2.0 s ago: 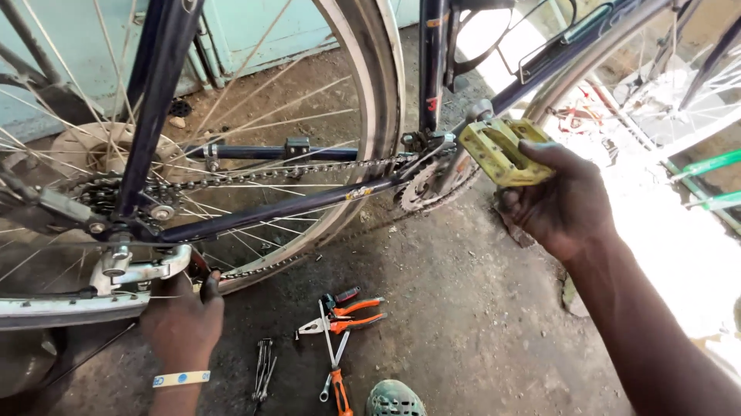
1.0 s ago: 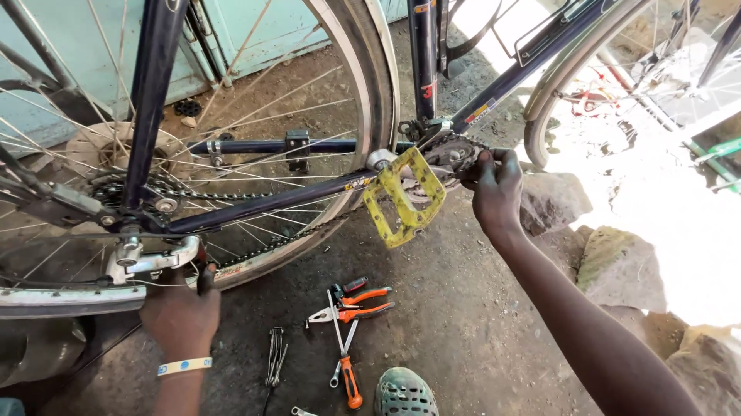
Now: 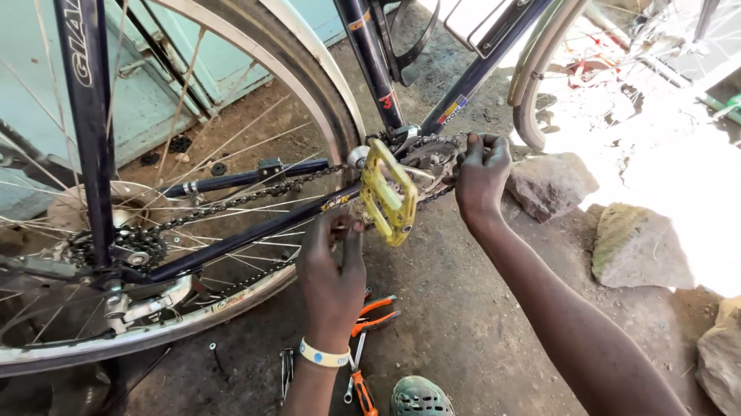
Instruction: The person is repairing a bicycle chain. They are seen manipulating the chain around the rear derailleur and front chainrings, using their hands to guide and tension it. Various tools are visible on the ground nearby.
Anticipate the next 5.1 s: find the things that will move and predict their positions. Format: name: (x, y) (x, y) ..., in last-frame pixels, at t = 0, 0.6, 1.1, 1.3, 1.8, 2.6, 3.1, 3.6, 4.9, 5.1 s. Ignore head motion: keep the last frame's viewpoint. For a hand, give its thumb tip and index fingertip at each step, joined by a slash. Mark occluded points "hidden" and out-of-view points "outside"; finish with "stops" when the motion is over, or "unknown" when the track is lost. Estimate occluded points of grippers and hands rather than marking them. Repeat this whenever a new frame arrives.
dark blue bicycle: (376, 156) (376, 156) (376, 156) (376, 156) (376, 156) (376, 156) (376, 156) (376, 156) (351, 218) (356, 206)
metal bicycle chain: (272, 190) (276, 186) (274, 191) (271, 190) (272, 194) (275, 192) (274, 191) (268, 191) (122, 357) (122, 357)
yellow pedal on silver crank: (388, 193) (388, 193) (388, 193) (388, 193) (388, 193) (388, 193) (388, 193) (388, 193) (378, 209) (376, 202)
left hand: (354, 231)/(349, 213) (385, 239)/(382, 236) (394, 237)/(386, 241) (386, 237)/(379, 240) (378, 237)/(370, 222) (393, 236)/(388, 233) (386, 234)/(385, 236) (380, 235)/(377, 234) (78, 203)/(26, 185) (95, 128)/(57, 95)
right hand: (477, 132)/(473, 139) (470, 123)/(477, 122) (473, 150)/(473, 143) (467, 166)/(468, 156) (467, 169)/(465, 167) (467, 172)/(472, 160) (462, 181)/(470, 171) (473, 213)/(474, 194) (372, 232)/(399, 216) (378, 226)/(396, 203)

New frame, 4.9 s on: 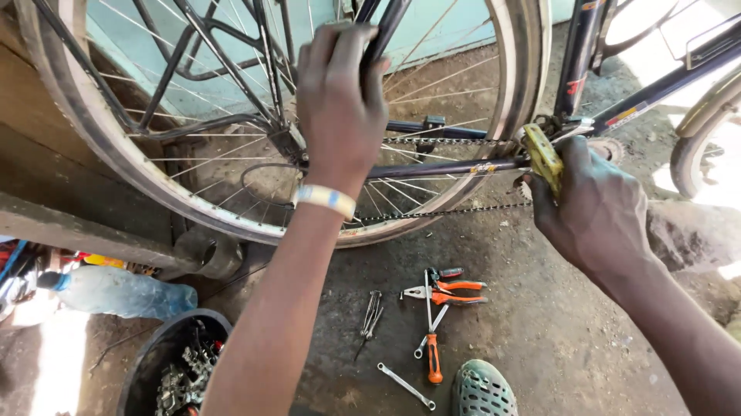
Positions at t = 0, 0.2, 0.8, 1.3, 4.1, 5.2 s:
dark blue bicycle: (533, 150) (534, 146) (534, 147) (534, 148) (519, 154) (550, 163)
yellow pedal on silver crank: (544, 159) (545, 153) (583, 111) (706, 83) hidden (504, 222)
left hand: (378, 63)/(375, 33) (407, 14)/outside outside/(404, 2) (389, 16)/(389, 17) (383, 13)/outside (407, 5)/(397, 43)
right hand: (537, 174)/(568, 168) (545, 171)/(572, 154) (579, 121)/(604, 121) (695, 85)/outside unknown

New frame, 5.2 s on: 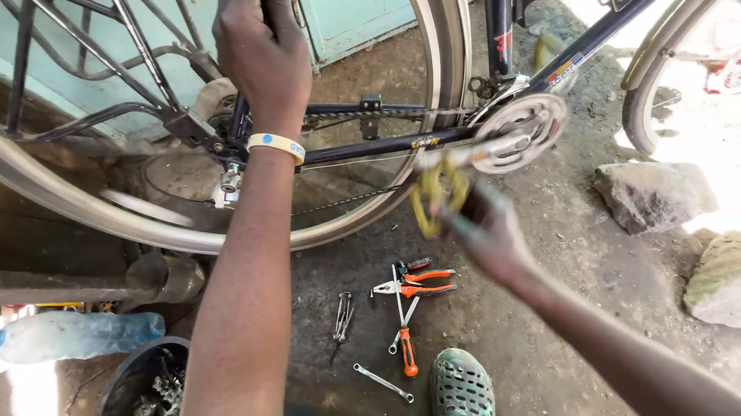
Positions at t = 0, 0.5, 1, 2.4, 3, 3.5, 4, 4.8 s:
dark blue bicycle: (472, 129) (442, 119) (442, 123) (458, 121) (463, 117) (458, 111) (464, 118) (467, 124)
yellow pedal on silver crank: (440, 196) (513, 215) hidden (520, 218) (508, 214) (515, 61) (622, 158) (639, 165)
left hand: outside/(272, 28) (251, 13)/(256, 26) (265, 42)/(274, 60) (251, 16)/(268, 32) (274, 101)/(280, 113) (256, 35)/(260, 59) (256, 0)/(257, 34) outside
right hand: (447, 209)/(450, 190) (505, 227)/(523, 221) (570, 228)/(560, 182) (379, 200)/(381, 192) (500, 210)/(518, 210) (564, 57)/(540, 59) (621, 181)/(633, 172) (620, 184)/(652, 179)

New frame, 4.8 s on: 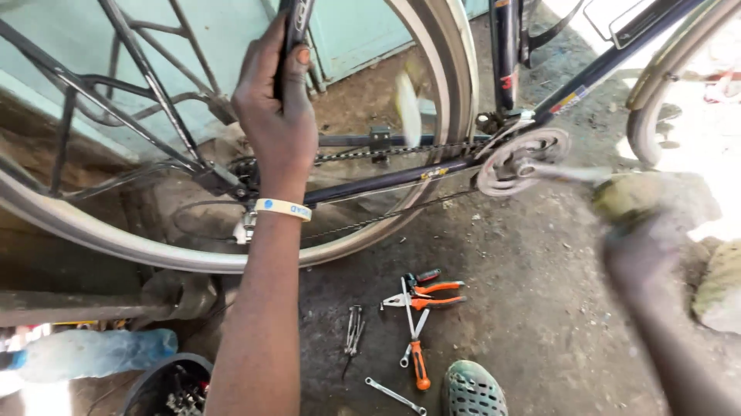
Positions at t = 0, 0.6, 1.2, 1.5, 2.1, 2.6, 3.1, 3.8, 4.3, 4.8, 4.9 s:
dark blue bicycle: (475, 159) (444, 163) (449, 166) (464, 160) (460, 159) (456, 160) (459, 164) (443, 171) stops
yellow pedal on silver crank: (643, 196) (615, 194) (591, 192) (466, 250) (574, 213) (512, 220) (436, 228) (434, 249) stops
left hand: (304, 51)/(291, 9) (277, 60)/(257, 19) (273, 65)/(278, 89) (275, 60)/(287, 81) (281, 58)/(269, 29) (273, 63)/(256, 34) (287, 64)/(269, 32) (289, 65)/(269, 33) (293, 68)/(274, 37) (214, 219)/(179, 196) (206, 275)/(191, 262)
right hand: (625, 215)/(656, 211) (595, 197)/(589, 195) (552, 216)/(598, 184) (456, 260)/(465, 248) (571, 228)/(579, 220) (559, 200)/(551, 178) (417, 276)/(428, 229) (419, 303)/(442, 253) (424, 314)/(451, 254) (423, 352)/(421, 325) (428, 354)/(425, 331)

